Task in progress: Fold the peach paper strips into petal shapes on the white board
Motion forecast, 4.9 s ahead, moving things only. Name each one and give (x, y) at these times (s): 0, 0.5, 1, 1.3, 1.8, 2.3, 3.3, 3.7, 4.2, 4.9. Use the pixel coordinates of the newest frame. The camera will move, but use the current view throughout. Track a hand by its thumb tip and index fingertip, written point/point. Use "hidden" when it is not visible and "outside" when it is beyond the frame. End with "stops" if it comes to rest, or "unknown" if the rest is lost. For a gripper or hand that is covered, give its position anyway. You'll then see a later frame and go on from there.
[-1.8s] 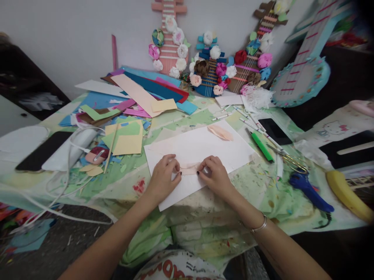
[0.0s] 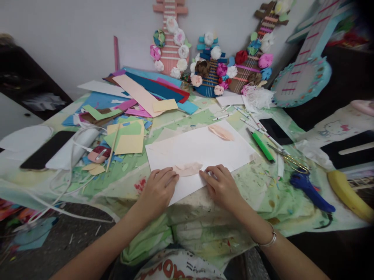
thin peach paper petal: (188, 169) (186, 171) (191, 172) (201, 163) (203, 143) stops
left hand: (174, 184)/(180, 178) (169, 183)/(176, 177) (184, 175)/(184, 166) (192, 161)/(192, 156) (197, 146)/(196, 140) (197, 147)/(196, 140) (199, 141)/(199, 139) (199, 144)/(198, 140) (201, 144)/(198, 138) (203, 146)/(198, 145)
right hand: (207, 180)/(200, 173) (201, 182)/(196, 174) (218, 168)/(208, 161) (209, 152)/(202, 152) (212, 139)/(208, 143) (210, 144)/(205, 141) (213, 143)/(209, 140) (212, 143)/(209, 140) (210, 145)/(210, 138) (208, 146)/(209, 146)

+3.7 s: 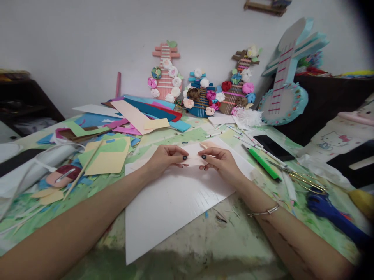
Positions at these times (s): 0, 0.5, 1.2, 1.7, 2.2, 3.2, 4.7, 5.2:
left hand: (189, 159)/(187, 155) (190, 160)/(188, 153) (193, 161)/(187, 160) (188, 157)/(191, 152) (185, 156)/(189, 156) (195, 164)/(194, 166) (192, 172)/(194, 176) (191, 174)/(194, 178)

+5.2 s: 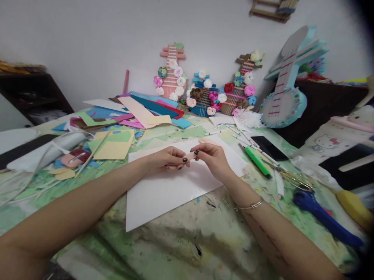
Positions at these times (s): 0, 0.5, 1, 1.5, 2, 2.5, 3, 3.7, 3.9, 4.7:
right hand: (196, 153)/(193, 150) (200, 153)/(195, 148) (194, 152)/(195, 154) (195, 154)/(195, 150) (198, 154)/(195, 151) (198, 155)/(195, 152) (200, 156)/(196, 153) (195, 157)/(197, 152) (197, 155)/(199, 149) (200, 153)/(202, 148)

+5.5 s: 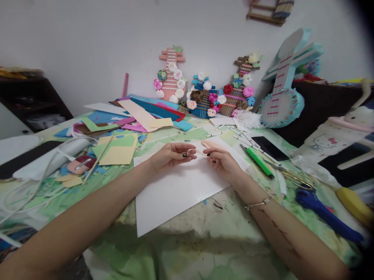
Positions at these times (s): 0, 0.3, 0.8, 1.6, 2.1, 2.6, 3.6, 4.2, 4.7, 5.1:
thin peach paper petal: (199, 152) (196, 153) (196, 156) (196, 153) (196, 153) (195, 153) (196, 158) (197, 159) (195, 160) (193, 158)
left hand: (189, 158)/(194, 148) (191, 148)/(190, 148) (193, 150)/(191, 154) (193, 151)/(186, 149) (192, 152)/(185, 151) (191, 152)/(185, 148) (189, 154)/(192, 155) (193, 157)/(194, 156) (192, 160)/(191, 160) (188, 157)/(184, 158)
right hand: (208, 157)/(207, 152) (206, 156)/(205, 154) (196, 162)/(197, 153) (201, 154)/(203, 156) (201, 155)/(203, 155) (201, 154)/(203, 152) (197, 160)/(194, 160) (196, 161)/(195, 161) (196, 161)/(197, 163) (200, 159)/(204, 162)

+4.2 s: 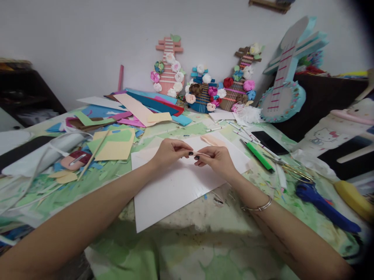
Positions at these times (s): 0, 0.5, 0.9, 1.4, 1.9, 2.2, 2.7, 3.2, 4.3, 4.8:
thin peach paper petal: (197, 154) (194, 155) (193, 153) (193, 150) (163, 143) (173, 141) (188, 148) (188, 159) (188, 170) (186, 174)
left hand: (193, 152)/(193, 151) (192, 155)/(191, 155) (188, 152)/(183, 153) (186, 148)/(181, 146) (160, 145)/(154, 138) (175, 134)/(172, 136) (189, 152)/(192, 154) (184, 160)/(189, 159) (182, 171)/(182, 172) (183, 171)/(182, 174)
right hand: (195, 156)/(195, 156) (196, 156)/(196, 158) (199, 154)/(204, 157) (202, 153)/(207, 155) (215, 144)/(215, 147) (204, 149)/(204, 141) (201, 155)/(196, 152) (197, 163)/(193, 164) (196, 173)/(194, 172) (194, 173)/(187, 174)

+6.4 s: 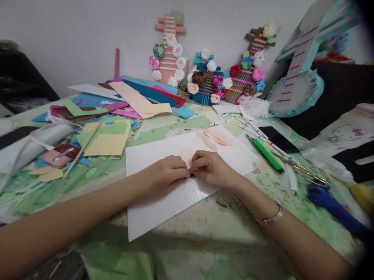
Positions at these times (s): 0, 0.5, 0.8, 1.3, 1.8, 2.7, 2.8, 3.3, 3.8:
left hand: (186, 176)/(190, 182) (186, 210)/(192, 186) (187, 218)/(192, 186) (186, 219)/(193, 186) (187, 222)/(194, 186) (175, 212)/(185, 181) (174, 213)/(183, 180) (171, 186)/(176, 163) (185, 177)/(184, 179)
right hand: (195, 173)/(187, 174) (193, 173)/(188, 175) (195, 173)/(192, 165) (195, 176)/(194, 168) (201, 172)/(186, 173) (204, 172)/(185, 173) (204, 171)/(185, 173) (206, 162)/(192, 163) (200, 165)/(195, 169)

